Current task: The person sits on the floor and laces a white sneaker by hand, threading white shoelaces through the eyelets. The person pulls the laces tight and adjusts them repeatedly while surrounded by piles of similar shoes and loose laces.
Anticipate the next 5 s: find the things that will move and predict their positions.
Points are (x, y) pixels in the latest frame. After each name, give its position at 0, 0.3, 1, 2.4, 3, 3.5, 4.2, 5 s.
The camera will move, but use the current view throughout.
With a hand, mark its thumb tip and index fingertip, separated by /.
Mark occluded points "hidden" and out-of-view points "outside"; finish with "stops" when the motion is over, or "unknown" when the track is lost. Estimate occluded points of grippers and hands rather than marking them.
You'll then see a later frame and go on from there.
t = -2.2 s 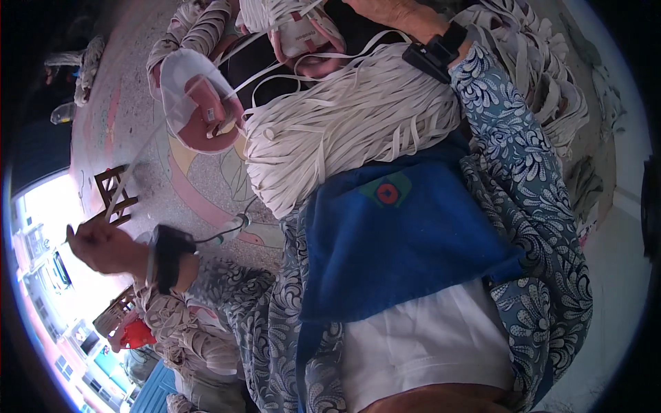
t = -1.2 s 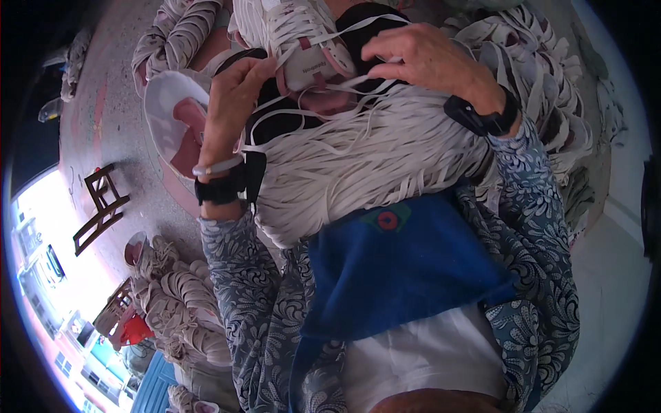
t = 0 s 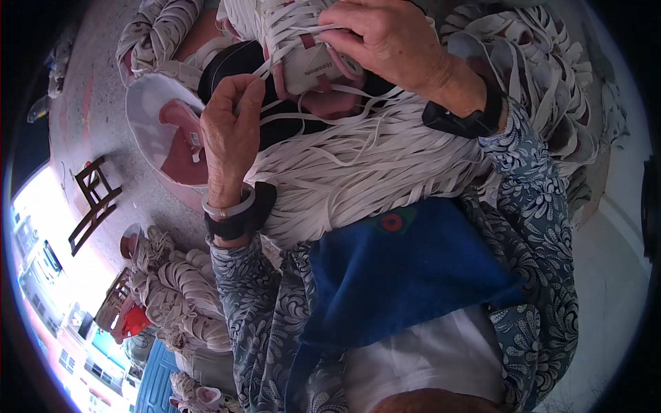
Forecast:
white and pink sneaker upper: (306, 43) (307, 42) (315, 44) (321, 42) (324, 46) (318, 46) (306, 32) (301, 2)
white shoelace: (299, 33) (298, 31) (309, 38) (316, 36) (316, 33) (311, 33) (293, 21) (296, 11)
left hand: (260, 83)/(258, 84) (270, 82)/(269, 79) (269, 81)/(268, 76) (276, 55)/(274, 51) (283, 40)/(275, 51) (282, 52)/(271, 48) (279, 46)/(265, 33) (275, 42)/(276, 35)
right hand: (328, 40)/(338, 25) (327, 36)/(346, 33) (368, 15)/(377, 24) (361, 28)/(369, 26) (357, 21)/(373, 23) (354, 59)/(362, 35) (319, 22)/(320, 6) (285, 38)/(295, 37)

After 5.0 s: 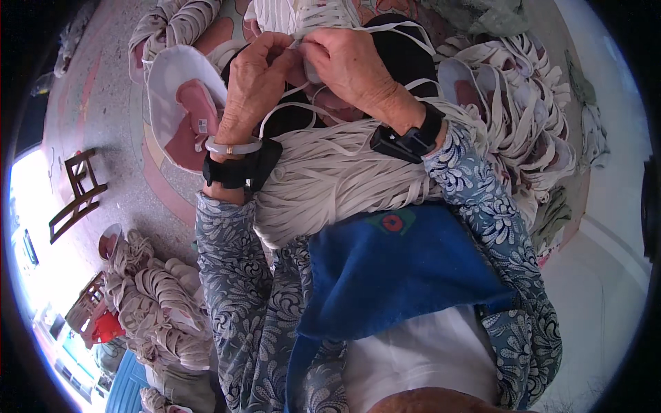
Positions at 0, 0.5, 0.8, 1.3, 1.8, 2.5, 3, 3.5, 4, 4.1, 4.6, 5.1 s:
white and pink sneaker upper: (322, 19) (321, 29) (327, 38) (338, 39) (325, 42) (316, 39) (310, 33) (310, 37) (322, 41) (320, 41) (322, 38) (319, 33)
white shoelace: (315, 26) (316, 37) (327, 118) (360, 86) (325, 65) (316, 58) (320, 63) (320, 71) (329, 67) (344, 76) (322, 54) (316, 39)
left hand: (293, 50)/(293, 45) (274, 66)/(267, 65) (338, 67)/(361, 80) (415, 203)/(409, 204) (312, 74)/(333, 78) (304, 84)/(309, 90) (327, 104)/(326, 123) (322, 107)/(320, 132) (297, 104)/(314, 132) (356, 117)/(361, 148) (267, 134)/(286, 158) (94, 213)/(95, 210)
right hand: (303, 47)/(311, 49) (319, 93)/(321, 95) (353, 330)/(347, 312) (351, 91)/(323, 107) (319, 183)/(332, 168) (352, 46)/(362, 43) (335, 37)/(352, 33) (330, 41)/(337, 37) (367, 56)/(369, 41) (368, 65)/(375, 56) (371, 69)/(365, 88) outside

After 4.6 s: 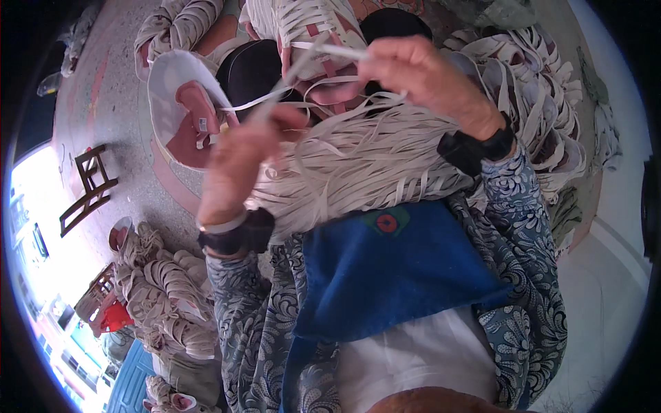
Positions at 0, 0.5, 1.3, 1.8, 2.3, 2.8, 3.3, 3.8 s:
white and pink sneaker upper: (314, 33) (316, 28) (313, 28) (314, 29) (313, 27) (312, 27) (324, 22) (311, 25)
white shoelace: (315, 50) (314, 34) (313, 35) (311, 36) (311, 37) (311, 35) (331, 33) (317, 38)
left hand: (259, 130)/(281, 154) (101, 205)/(103, 202) (259, 79)/(270, 71) (268, 71)/(264, 65) (274, 51)/(279, 53) (277, 49)/(284, 49) (289, 52)/(291, 52) (272, 58)/(275, 57)
right hand: (365, 63)/(362, 83) outside (394, 69)/(382, 57) (364, 42)/(362, 37) (350, 32)/(353, 29) (353, 49)/(356, 31) (366, 51)/(353, 38) (406, 2)/outside

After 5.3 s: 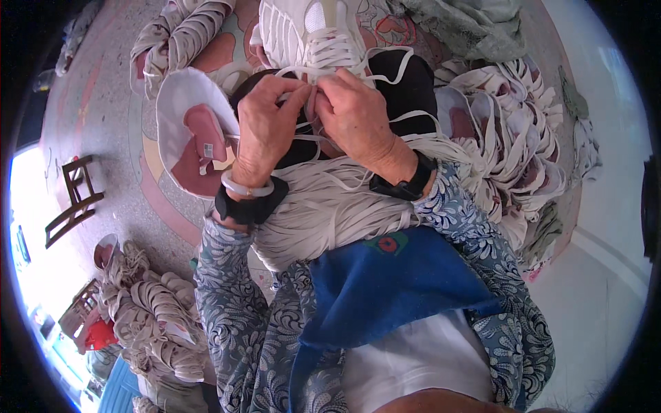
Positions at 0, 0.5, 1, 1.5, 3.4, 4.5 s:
white and pink sneaker upper: (333, 57) (337, 52) (334, 64) (325, 57) (332, 73) (331, 78)
white shoelace: (325, 70) (336, 70) (337, 75) (325, 67) (325, 86) (323, 79)
left hand: (307, 90)/(300, 82) (322, 93)/(327, 83) (343, 110)/(350, 107) (347, 97)/(340, 87) (393, 285)/(386, 285) (373, 276)/(369, 280)
right hand: (319, 96)/(327, 95) (360, 65)/(358, 65) (367, 116)/(376, 85) (356, 99)/(356, 88) (342, 70)/(342, 61) (354, 37)/(347, 28)

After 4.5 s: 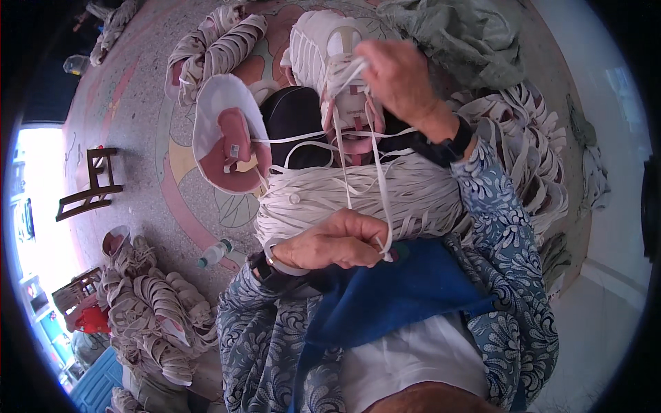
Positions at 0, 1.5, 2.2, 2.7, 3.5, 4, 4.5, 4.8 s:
white and pink sneaker upper: (347, 88) (351, 97) (346, 103) stops
white shoelace: (341, 88) (358, 90) (347, 103) (344, 101) (342, 93) (346, 97) stops
left hand: (373, 259)/(370, 264) (205, 133)/(237, 120) (296, 140)/(301, 139) (311, 117)/(308, 116) (310, 104)/(307, 98) (315, 108)/(314, 103) (318, 104)/(317, 97) (320, 101)/(318, 96)
right hand: (368, 60)/(362, 53) (421, 88)/(406, 94) (429, 79)/(429, 79) (391, 102)/(388, 91) (394, 94)/(403, 99) (414, 134)/(413, 122) (413, 130)/(412, 122) (391, 112)/(390, 107)

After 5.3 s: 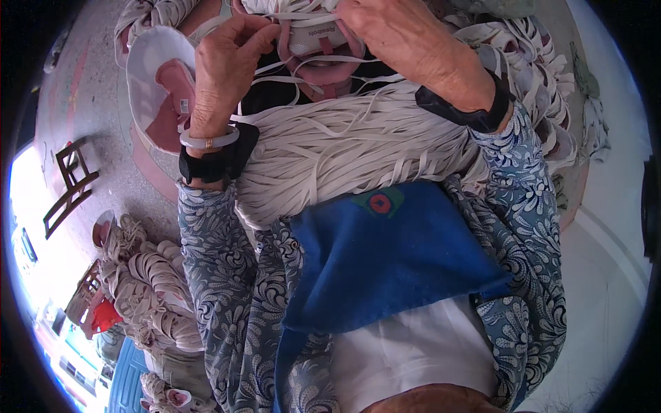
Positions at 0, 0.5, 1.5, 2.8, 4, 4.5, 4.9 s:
white and pink sneaker upper: (318, 26) (320, 23) (315, 27) outside stops
white shoelace: (310, 17) (314, 13) (303, 12) outside stops
left hand: (275, 28)/(270, 27) (286, 34)/(281, 19) outside outside stops
right hand: (369, 32)/(370, 28) (352, 41)/(361, 27) outside (248, 342)/(242, 318) (247, 278)/(235, 258) (274, 360)/(244, 337) (242, 290)/(229, 267)

